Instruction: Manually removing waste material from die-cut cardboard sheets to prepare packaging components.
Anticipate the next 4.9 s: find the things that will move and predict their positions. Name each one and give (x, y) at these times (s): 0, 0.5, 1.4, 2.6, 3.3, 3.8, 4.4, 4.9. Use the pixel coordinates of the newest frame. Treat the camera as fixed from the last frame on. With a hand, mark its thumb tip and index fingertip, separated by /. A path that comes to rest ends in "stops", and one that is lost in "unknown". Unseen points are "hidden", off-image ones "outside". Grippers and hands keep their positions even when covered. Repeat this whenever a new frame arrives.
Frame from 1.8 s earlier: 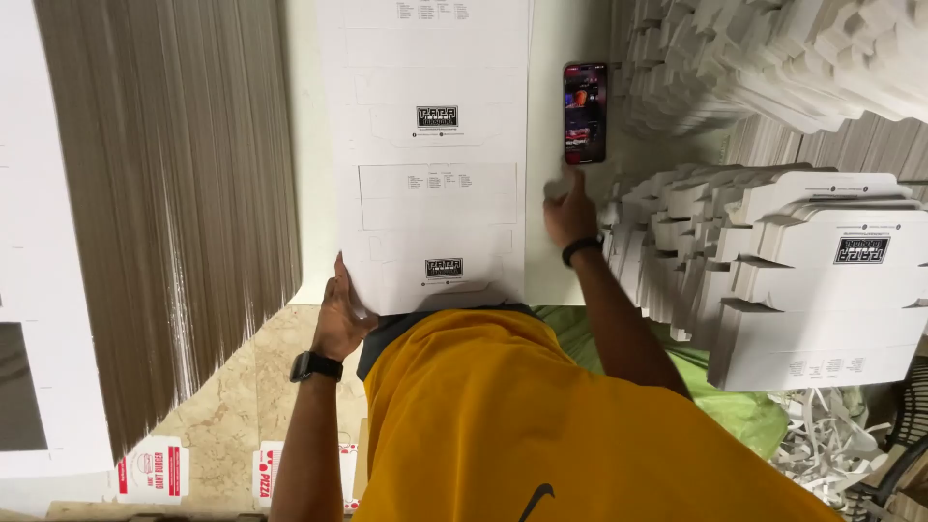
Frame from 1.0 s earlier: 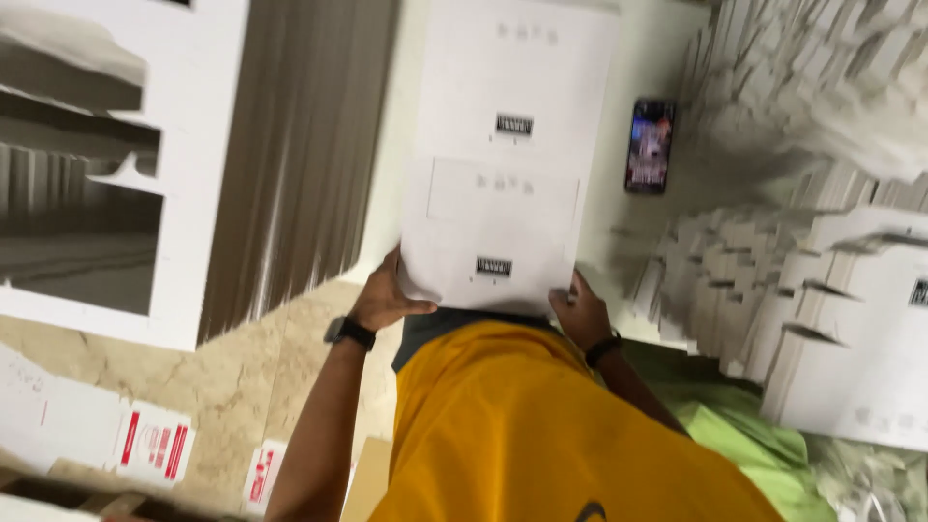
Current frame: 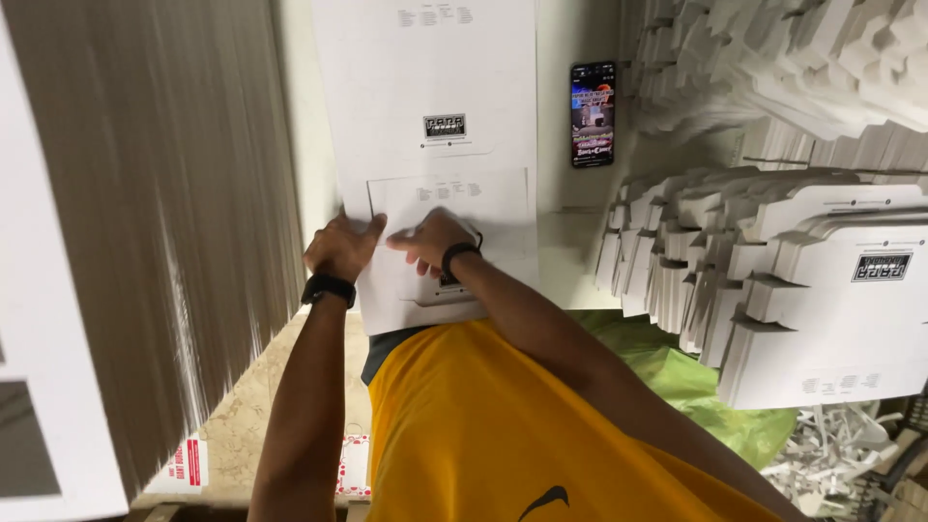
stack of white die-cut cardboard sheets with black logos: (445, 162) (444, 161) (446, 162) (424, 170) (420, 171) (422, 173) (435, 178) (432, 183)
left hand: (388, 214)/(353, 221) (382, 215)/(344, 224) (375, 226)/(350, 227) (401, 299)/(389, 314) (404, 304)/(402, 319) (392, 305)/(389, 323) (420, 308)/(400, 306) (408, 307)/(377, 323)
right hand: (385, 240)/(408, 260) (370, 222)/(403, 248) (376, 223)/(398, 244) (406, 310)/(399, 233) (406, 303)/(399, 230) (402, 309)/(397, 231) (392, 312)/(410, 230) (402, 310)/(405, 227)

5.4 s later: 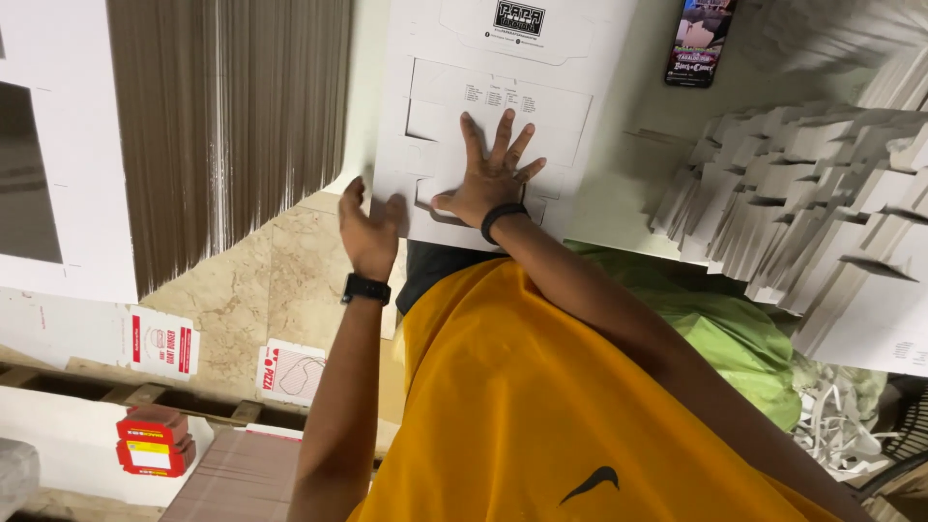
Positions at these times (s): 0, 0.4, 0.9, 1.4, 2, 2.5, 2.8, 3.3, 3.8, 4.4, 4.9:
stack of white die-cut cardboard sheets with black logos: (509, 61) (512, 61) (510, 72) (512, 72) (512, 74) (512, 79) (508, 84) (510, 72) stops
left hand: (396, 197)/(357, 180) (417, 204)/(376, 179) (404, 201)/(382, 184) (404, 176)/(394, 175) (413, 168)/(400, 167) (422, 160)/(420, 153) (425, 170)/(424, 166) (434, 165)/(424, 175) (422, 188)/(380, 157) (446, 203)/(399, 184) (441, 199)/(393, 190)
right hand: (438, 202)/(467, 118) (580, 189)/(587, 185) (578, 206)/(586, 207) (422, 178)/(446, 202) (437, 167)/(441, 193) (437, 169)/(445, 193) (440, 171)/(447, 190) (438, 181)/(452, 190) (444, 180)/(448, 197) (438, 208)/(457, 221) (437, 201)/(460, 212)

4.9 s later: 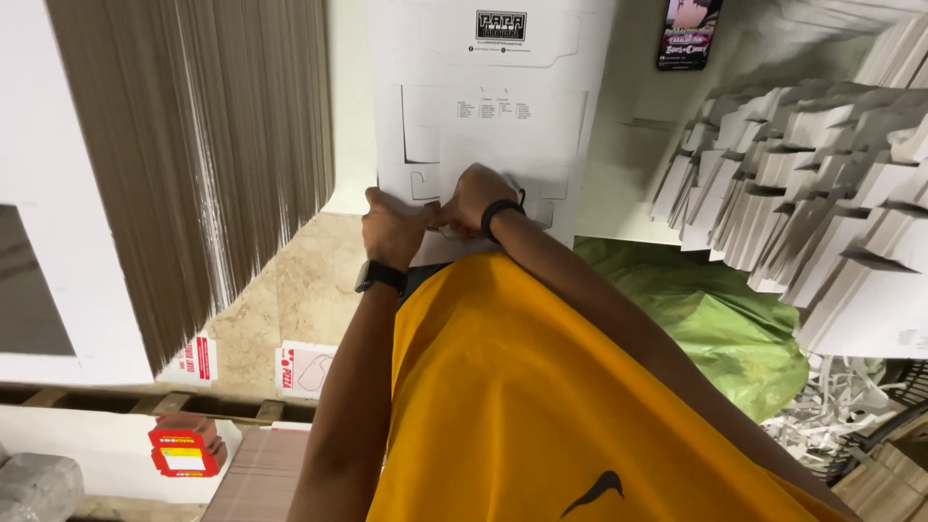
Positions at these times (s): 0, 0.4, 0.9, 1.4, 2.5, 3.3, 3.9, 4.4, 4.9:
left hand: (436, 209)/(388, 204) (469, 201)/(410, 203) (444, 210)/(389, 206) (434, 211)/(387, 205) (432, 173)/(409, 177) (426, 143)/(389, 138) (418, 156)/(390, 153) (399, 186)/(377, 165) (407, 180)/(393, 175)
right hand: (433, 214)/(457, 222) (461, 207)/(463, 224) (434, 221)/(454, 223) (435, 219)/(454, 225) (416, 138)/(437, 174) (419, 123)/(436, 158) (421, 125)/(430, 167) (431, 171)/(443, 200) (412, 197)/(443, 221)

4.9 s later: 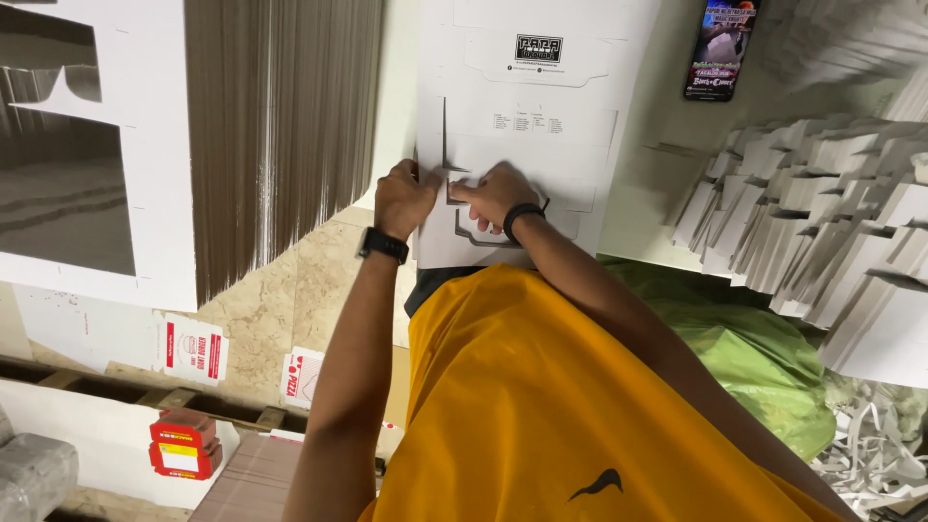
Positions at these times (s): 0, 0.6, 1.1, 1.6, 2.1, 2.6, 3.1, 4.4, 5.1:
stack of white die-cut cardboard sheets with black logos: (532, 90) (533, 88) (533, 88) (544, 71) (532, 86) stops
left hand: (441, 180)/(427, 176) (448, 183)/(434, 172) (459, 191)/(436, 173) (466, 177)/(428, 161) (446, 191)/(409, 177) (441, 188)/(412, 178) (457, 185)/(423, 175) (450, 183)/(418, 167) (445, 185)/(410, 173)
right hand: (446, 192)/(472, 218) (455, 201)/(470, 219) (470, 208)/(475, 213) (470, 195)/(481, 208) (451, 187)/(471, 211) (455, 195)/(468, 209) (468, 195)/(472, 211) (457, 190)/(469, 208) (448, 181)/(469, 204)

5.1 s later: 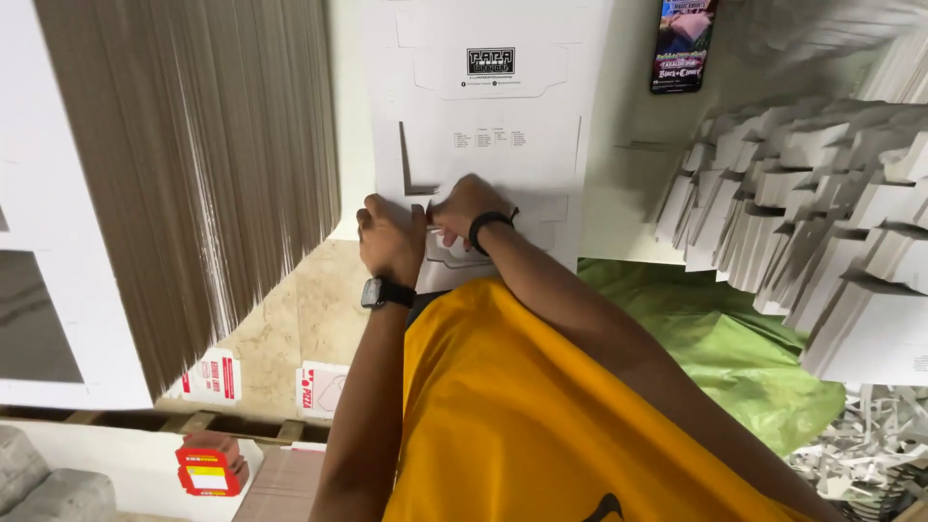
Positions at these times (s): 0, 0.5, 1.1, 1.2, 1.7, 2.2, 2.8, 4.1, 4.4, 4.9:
left hand: (417, 213)/(382, 206) (414, 215)/(378, 203) (420, 218)/(382, 210) (420, 218)/(382, 209) (426, 210)/(392, 209) (431, 214)/(387, 209) (423, 210)/(381, 203) (435, 220)/(402, 232) (443, 228)/(413, 226) (453, 245)/(404, 231)
right hand: (416, 216)/(440, 235) (421, 218)/(439, 239) (414, 228)/(439, 241) (417, 228)/(440, 240) (419, 222)/(439, 235) (450, 223)/(464, 232) (423, 222)/(448, 236) (427, 223)/(447, 231) (444, 216)/(455, 224) (432, 211)/(454, 219)

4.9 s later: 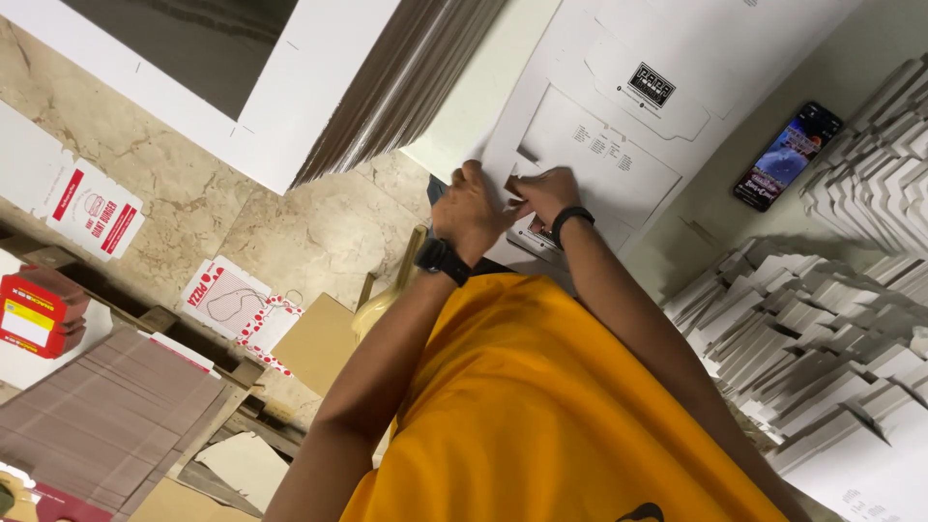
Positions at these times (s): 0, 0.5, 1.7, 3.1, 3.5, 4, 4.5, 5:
stack of white die-cut cardboard sheets with black logos: (626, 119) (632, 116) (614, 128) (602, 129) (605, 128) (611, 125) (604, 130) (594, 132)
left hand: (515, 217)/(478, 179) (507, 219)/(477, 182) (631, 215)/(633, 129) (621, 262)/(632, 160) (617, 259)/(626, 159) (616, 245)/(625, 159) (606, 245)/(623, 162) (594, 246)/(616, 164)
right hand: (500, 177)/(510, 196) (550, 194)/(546, 193) (612, 238)/(605, 248) (606, 255)/(610, 256) (605, 249)/(612, 255) (608, 237)/(608, 260) (599, 243)/(604, 275) (584, 241)/(595, 277)

